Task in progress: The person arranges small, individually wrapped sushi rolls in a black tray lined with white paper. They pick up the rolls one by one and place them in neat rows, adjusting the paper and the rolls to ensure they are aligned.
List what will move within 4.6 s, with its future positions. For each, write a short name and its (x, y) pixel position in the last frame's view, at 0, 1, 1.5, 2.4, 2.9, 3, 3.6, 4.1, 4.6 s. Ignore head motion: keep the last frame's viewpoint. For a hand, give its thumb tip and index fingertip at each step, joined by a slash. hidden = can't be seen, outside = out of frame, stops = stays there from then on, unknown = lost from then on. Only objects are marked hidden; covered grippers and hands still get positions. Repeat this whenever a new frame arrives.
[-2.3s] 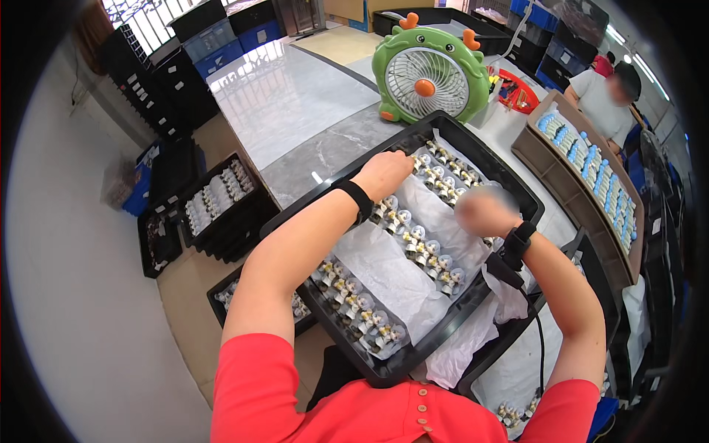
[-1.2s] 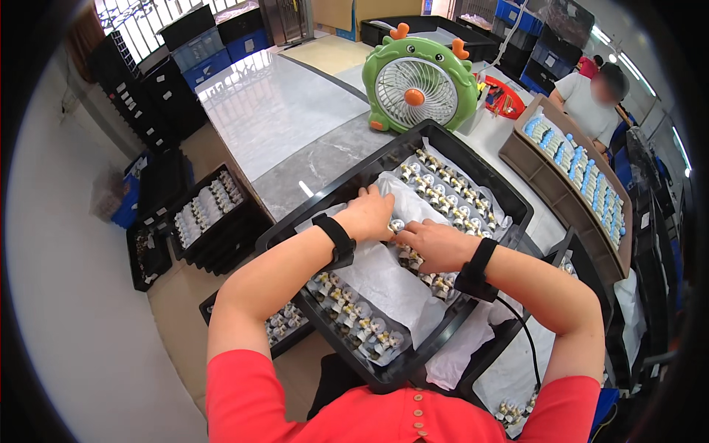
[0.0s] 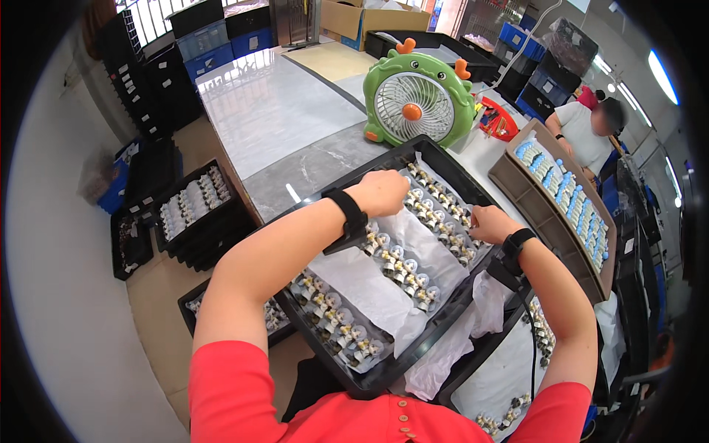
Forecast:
left hand: (396, 207)/(395, 198) (406, 184)/(408, 183) (407, 185)/(410, 183) (414, 174)/(417, 173) (413, 173)/(415, 172) (413, 174)/(416, 172) (412, 171)/(415, 170) (416, 165)/(421, 164) (424, 165)/(426, 164)
right hand: (477, 231)/(476, 224) (471, 239)/(470, 238) (473, 236)/(472, 234) (479, 234)/(479, 233) (477, 232)/(479, 232) (475, 234)/(478, 234) (478, 231)/(480, 232) (483, 224)/(485, 226) (488, 226)/(490, 227)

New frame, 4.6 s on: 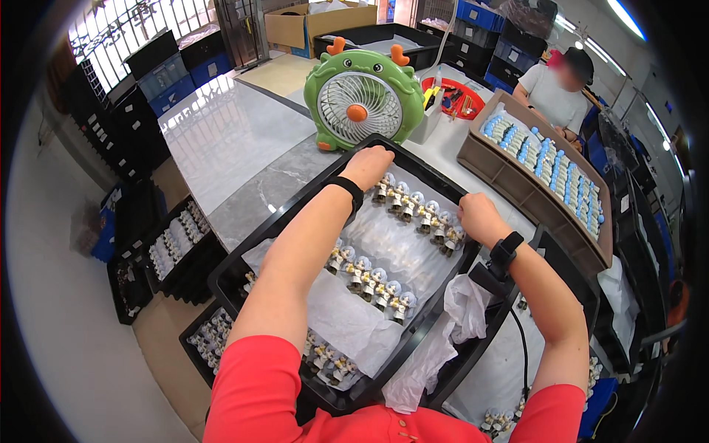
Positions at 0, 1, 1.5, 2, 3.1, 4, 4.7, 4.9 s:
left hand: (382, 163)/(386, 161) (384, 165)/(387, 163) (385, 169)/(385, 161) (395, 222)/(394, 173) (381, 204)/(399, 171) (384, 201)/(398, 175) (379, 211)/(392, 187) (352, 238)/(364, 209)
right hand: (463, 214)/(465, 214) (463, 215)/(461, 215) (461, 218)/(458, 217) (452, 226)/(460, 213) (451, 234)/(439, 199) (433, 227)/(440, 196) (440, 232)/(443, 203) (452, 236)/(454, 210)

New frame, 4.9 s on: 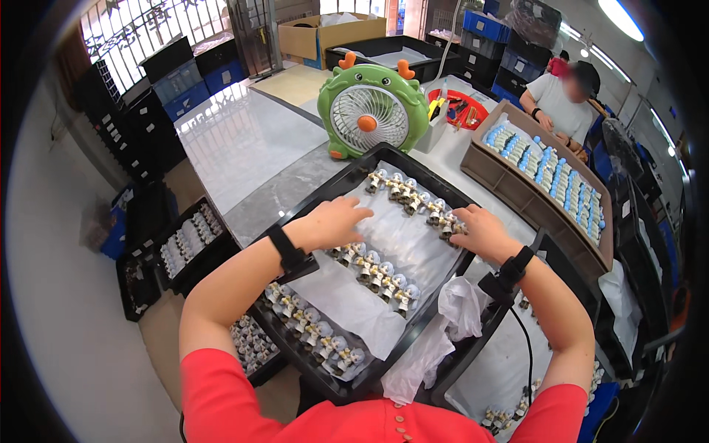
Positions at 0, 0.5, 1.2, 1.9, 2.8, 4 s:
left hand: (360, 239)/(372, 212) (366, 293)/(379, 262) (349, 251)/(353, 229) (360, 244)/(363, 215) (363, 243)/(363, 204) (367, 238)/(364, 207)
right hand: (455, 239)/(457, 214) (449, 242)/(448, 215) (427, 230)/(411, 205) (392, 204)/(387, 169) (367, 207)/(371, 184) (373, 214)/(388, 190)

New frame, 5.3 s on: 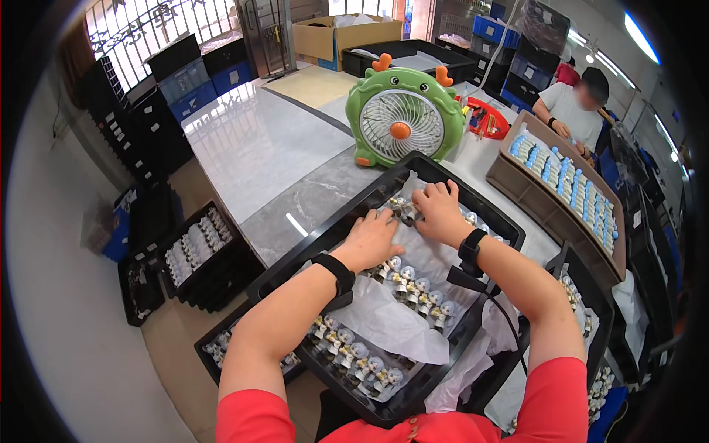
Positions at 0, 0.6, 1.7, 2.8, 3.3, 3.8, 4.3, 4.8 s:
left hand: (398, 251)/(394, 224) (396, 252)/(392, 225) (395, 249)/(390, 224) (385, 274)/(390, 241) (334, 316)/(351, 280) (328, 304)/(334, 265) (346, 331)/(359, 295) (384, 319)/(410, 274)
right hand: (422, 220)/(418, 201) (425, 221)/(423, 191) (437, 228)/(442, 195) (432, 317)/(424, 296) (425, 363)/(416, 345) (417, 356)/(415, 340) (425, 365)/(420, 350) (445, 302)/(441, 286)

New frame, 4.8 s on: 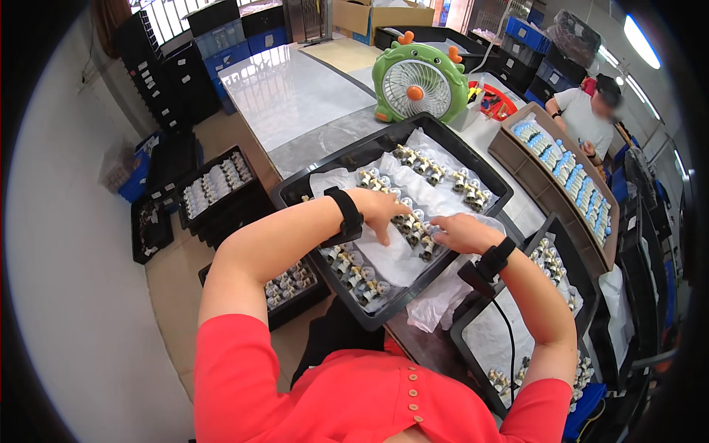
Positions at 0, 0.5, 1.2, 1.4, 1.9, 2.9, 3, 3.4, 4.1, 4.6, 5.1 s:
left hand: (381, 243)/(409, 210) (357, 239)/(389, 195) (362, 203)/(370, 173) (363, 222)/(370, 186) (341, 211)/(362, 188) (348, 186)/(350, 187) (346, 190)/(347, 191) (337, 228)/(339, 221) (324, 229)/(333, 222) (323, 226)/(330, 218) (364, 277)/(371, 269)
right hand: (436, 239)/(435, 227) (411, 256)/(417, 241) (401, 282)/(409, 248) (408, 260)/(410, 249) (427, 238)/(426, 236) (432, 234)/(424, 230) (428, 240)/(421, 235) (415, 264)/(400, 261) (390, 271)/(381, 271) (395, 271)/(387, 270) (402, 277)/(396, 275)

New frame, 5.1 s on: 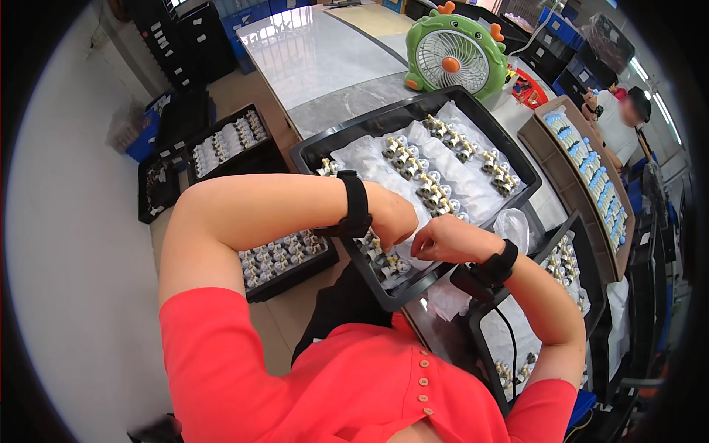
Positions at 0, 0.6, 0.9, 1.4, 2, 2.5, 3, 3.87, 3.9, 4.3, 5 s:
small white and gold figurine: (393, 269) (393, 270) (395, 270) (409, 259) (400, 266) stops
left hand: (383, 250)/(391, 242) (387, 256)/(383, 243) (385, 251)/(381, 240) (386, 253)/(391, 241) (381, 254)/(386, 242) (386, 244)/(383, 228) (370, 222)/(375, 215) (362, 223)/(368, 214) (363, 223)/(369, 214) (361, 221)/(362, 212) (366, 230)/(369, 213)
right hand: (423, 255)/(416, 251) (405, 274)/(409, 259) (408, 271)/(411, 259) (420, 265)/(419, 244) (415, 267)/(414, 253) (417, 257)/(412, 257) (425, 243)/(415, 242) (393, 237)/(393, 225) (395, 235)/(394, 224) (389, 242)/(391, 227) (386, 251)/(384, 231)

